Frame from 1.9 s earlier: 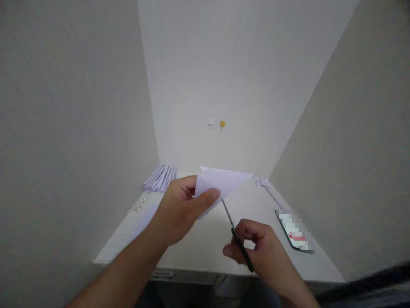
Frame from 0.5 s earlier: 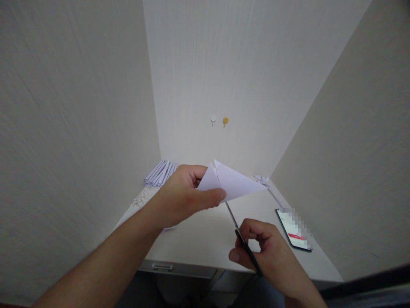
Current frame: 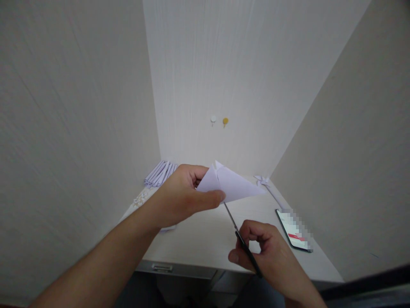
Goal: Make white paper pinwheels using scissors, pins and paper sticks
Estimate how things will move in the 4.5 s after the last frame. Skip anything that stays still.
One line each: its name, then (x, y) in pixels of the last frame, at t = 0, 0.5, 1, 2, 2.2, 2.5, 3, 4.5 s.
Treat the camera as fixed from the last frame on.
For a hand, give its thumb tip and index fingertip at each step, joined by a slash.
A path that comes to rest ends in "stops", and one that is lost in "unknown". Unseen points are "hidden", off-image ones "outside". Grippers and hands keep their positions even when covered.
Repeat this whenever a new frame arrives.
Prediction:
white paper pinwheel sheet: (227, 185) (222, 185) (200, 189) (208, 185) (209, 184) (211, 186) (210, 189) (212, 194)
black-handled scissors: (238, 234) (236, 235) (217, 215) (218, 201) stops
left hand: (227, 200)/(225, 198) (220, 199)/(215, 200) (204, 196)/(200, 198) (209, 189)/(208, 193) (209, 188)/(209, 192) (211, 190)/(211, 193) (211, 192)/(211, 193) (210, 199)/(210, 200)
right hand: (226, 254)/(245, 255) (223, 252)/(245, 251) (218, 217)/(220, 215) (209, 192)/(210, 194) (211, 192)/(211, 193) (212, 192)/(212, 192) (212, 195)/(212, 196) (215, 194)/(215, 190)

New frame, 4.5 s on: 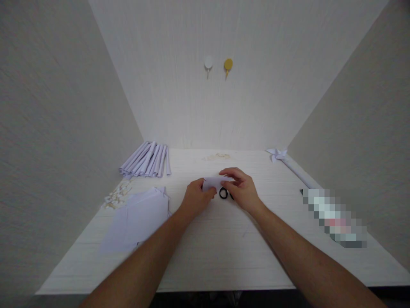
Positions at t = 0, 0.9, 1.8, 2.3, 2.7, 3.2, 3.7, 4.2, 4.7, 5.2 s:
white paper pinwheel sheet: (216, 181) (216, 178) (215, 189) (215, 188) (212, 178) (158, 175) (72, 203) (49, 204) (176, 123) (248, 128)
small white-tipped pin: hidden hidden hidden hidden hidden hidden hidden (120, 175) (238, 82) (283, 96)
left hand: (215, 189)/(215, 190) (213, 175)/(211, 176) (215, 187)/(215, 187) (214, 188)/(215, 187) (210, 181)/(210, 185) (158, 175)/(160, 179) (72, 205)/(78, 206) (46, 207)/(62, 205) (176, 121)/(179, 133) (250, 120)/(238, 119)
right hand: (222, 182)/(221, 175) (228, 172)/(224, 179) (222, 181)/(220, 178) (223, 178)/(223, 176) (225, 174)/(226, 172) (202, 178)/(202, 180) (115, 196)/(119, 188) (112, 181)/(117, 173) (244, 83)/(236, 77) (282, 97)/(278, 104)

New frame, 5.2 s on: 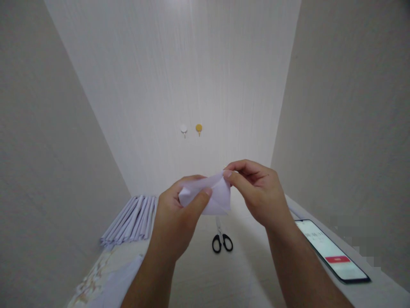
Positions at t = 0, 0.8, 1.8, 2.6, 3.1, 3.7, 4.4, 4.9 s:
white paper pinwheel sheet: (208, 194) (198, 220) (198, 227) (198, 228) (194, 229) (189, 240) (189, 240) (190, 244)
small white-tipped pin: (225, 170) (205, 184) (202, 191) (203, 192) (204, 192) (198, 198) stops
left hand: (208, 189)/(204, 183) (195, 190)/(195, 193) (197, 194)/(197, 198) (197, 197)/(199, 202) (193, 192)/(190, 194) (190, 194)/(191, 198) (193, 195)/(192, 195) (193, 196)/(191, 194)
right hand: (224, 172)/(224, 175) (212, 188)/(205, 187) (207, 196)/(200, 203) (205, 197)/(201, 204) (209, 194)/(204, 178) (202, 200)/(195, 201) (205, 203)/(194, 203) (202, 202)/(191, 200)

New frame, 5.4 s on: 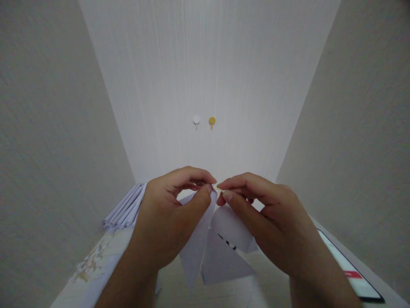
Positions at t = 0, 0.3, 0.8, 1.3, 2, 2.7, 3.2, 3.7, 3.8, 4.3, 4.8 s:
white paper pinwheel sheet: (212, 232) (210, 226) (212, 228) (212, 199) (211, 207) (227, 212) (231, 218) (228, 218) (224, 218) (219, 230) (219, 235)
small white-tipped pin: (218, 189) (219, 189) (219, 190) (229, 179) (222, 180) (235, 183) (240, 189) (235, 188) (231, 188) (228, 188) (231, 192)
left hand: (209, 187)/(217, 185) (209, 188)/(218, 186) (212, 190)/(226, 190) (196, 178)/(188, 158) (212, 183)/(216, 183) (229, 183)/(228, 189) (228, 189)/(220, 187) (231, 191)/(230, 196) (227, 187)/(230, 196) (222, 186)/(225, 196) (227, 188)/(228, 204)
right hand: (225, 195)/(214, 194) (224, 194)/(219, 194) (222, 192)/(223, 187) (230, 184)/(226, 181) (226, 185)/(224, 185) (237, 185)/(239, 185) (240, 190)/(245, 192) (236, 190)/(236, 190) (233, 189)/(233, 189) (229, 191)/(227, 189) (232, 193)/(231, 192)

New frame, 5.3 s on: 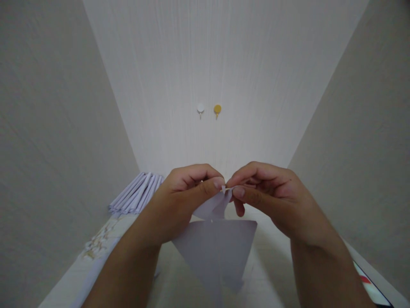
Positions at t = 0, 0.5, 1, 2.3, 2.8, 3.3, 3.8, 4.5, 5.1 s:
white paper pinwheel sheet: (215, 231) (212, 215) (211, 210) (207, 188) (204, 193) (206, 180) (209, 185) (210, 193) (209, 200)
small white-tipped pin: (228, 188) (228, 182) (225, 180) (225, 183) (225, 184) (222, 184) (227, 179) stops
left hand: (227, 181)/(227, 195) (216, 181)/(217, 182) (219, 184)/(225, 183) (215, 181)/(223, 184) (218, 182)/(221, 186) (207, 173)/(202, 140) (204, 172)/(211, 174) (215, 176)/(223, 180) (218, 179)/(225, 180)
right hand: (231, 190)/(229, 189) (231, 183)/(233, 182) (226, 184)/(228, 182) (223, 191)/(225, 183) (222, 190)/(224, 186) (226, 186)/(227, 188) (226, 184)/(230, 184) (226, 184)/(229, 183) (228, 179)/(228, 181)

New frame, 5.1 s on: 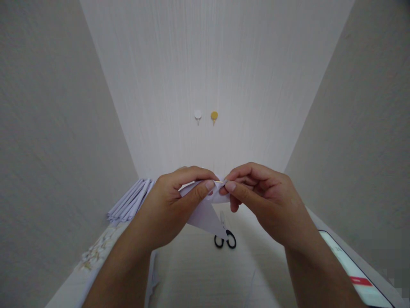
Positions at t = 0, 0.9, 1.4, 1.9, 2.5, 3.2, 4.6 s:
white paper pinwheel sheet: (207, 204) (207, 217) (205, 213) (205, 200) (207, 191) (205, 192) (216, 184)
small white-tipped pin: (221, 182) (224, 197) (223, 192) (221, 188) (221, 187) (221, 189) (224, 183)
left hand: (215, 183)/(222, 184) (221, 192)/(223, 206) (213, 187)/(214, 188) (208, 188)/(215, 188) (210, 187)/(220, 188) (212, 186)/(216, 189) (205, 176)/(211, 179)
right hand: (224, 183)/(225, 185) (227, 197)/(227, 196) (226, 194)/(227, 192) (224, 188)/(225, 188) (222, 189)/(222, 187) (222, 193)/(216, 186) (230, 189)/(223, 184)

